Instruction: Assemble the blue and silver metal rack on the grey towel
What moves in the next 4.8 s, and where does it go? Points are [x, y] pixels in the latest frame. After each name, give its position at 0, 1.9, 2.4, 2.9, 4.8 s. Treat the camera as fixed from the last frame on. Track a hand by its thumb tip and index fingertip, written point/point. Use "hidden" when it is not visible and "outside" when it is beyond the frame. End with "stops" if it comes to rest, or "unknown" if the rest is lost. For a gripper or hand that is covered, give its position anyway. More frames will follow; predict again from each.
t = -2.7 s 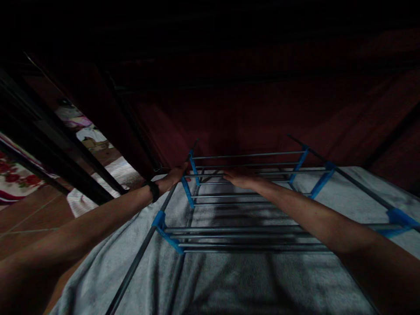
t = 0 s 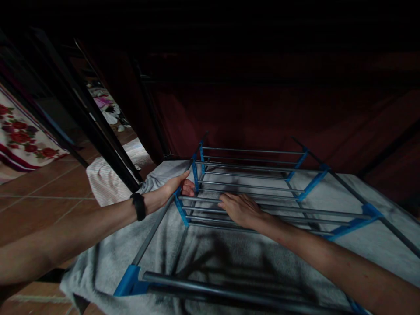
blue and silver metal rack: [253, 210] [254, 209] [261, 205] [265, 200] [271, 200]
left hand: [190, 172]/[193, 187] [195, 164]/[192, 174] [270, 196]/[269, 182] [347, 218]/[348, 219] unknown
right hand: [220, 206]/[222, 207] [231, 205]/[232, 202] [391, 187]/[373, 191] [368, 197]/[350, 198] [357, 195]/[345, 201]

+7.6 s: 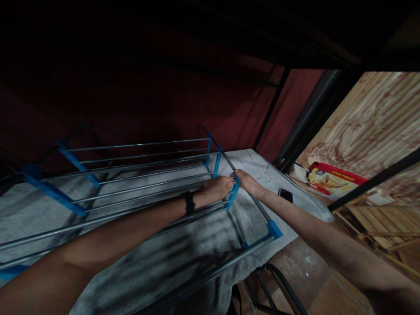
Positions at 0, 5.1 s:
blue and silver metal rack: [167, 199] [158, 202]
left hand: [232, 184]/[233, 185] [170, 191]/[174, 188]
right hand: [235, 170]/[231, 177] [220, 177]/[220, 173]

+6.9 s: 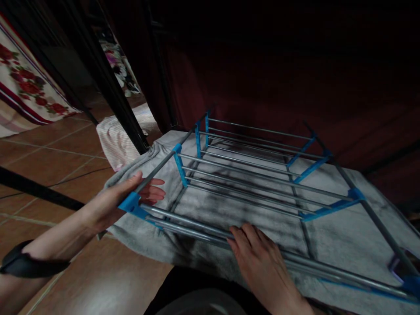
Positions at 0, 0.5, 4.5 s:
blue and silver metal rack: [243, 188] [246, 192] [253, 186]
left hand: [147, 176]/[161, 183] [157, 181]/[157, 193] unknown
right hand: [235, 242]/[229, 231] [194, 236]/[192, 224] [195, 230]/[195, 229]

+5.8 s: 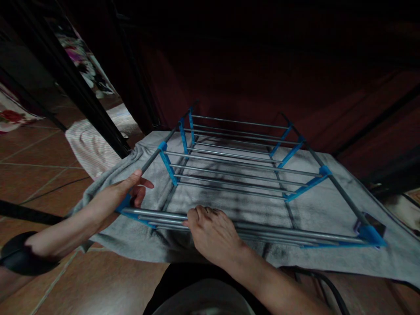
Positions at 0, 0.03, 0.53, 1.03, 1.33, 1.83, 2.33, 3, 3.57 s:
blue and silver metal rack: [233, 179] [234, 179] [235, 174] [237, 173] [238, 173] [247, 171] [247, 169] [241, 165] [240, 164]
right hand: [187, 222]/[192, 223] [187, 222]/[191, 223] [185, 226]/[192, 219] [320, 208]/[312, 195] [379, 210]/[361, 204] [367, 204]/[349, 209] [360, 205]/[344, 204] [357, 204]/[342, 204] [350, 200]/[337, 201]

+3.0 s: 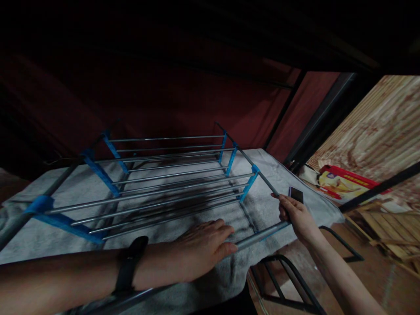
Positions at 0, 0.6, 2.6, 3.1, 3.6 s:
left hand: [234, 248]/[233, 246] [234, 246]/[238, 234] unknown
right hand: [279, 196]/[272, 197] [274, 194]/[269, 195] [276, 195]/[271, 196] [276, 195]/[269, 196] [290, 194]/[278, 196]

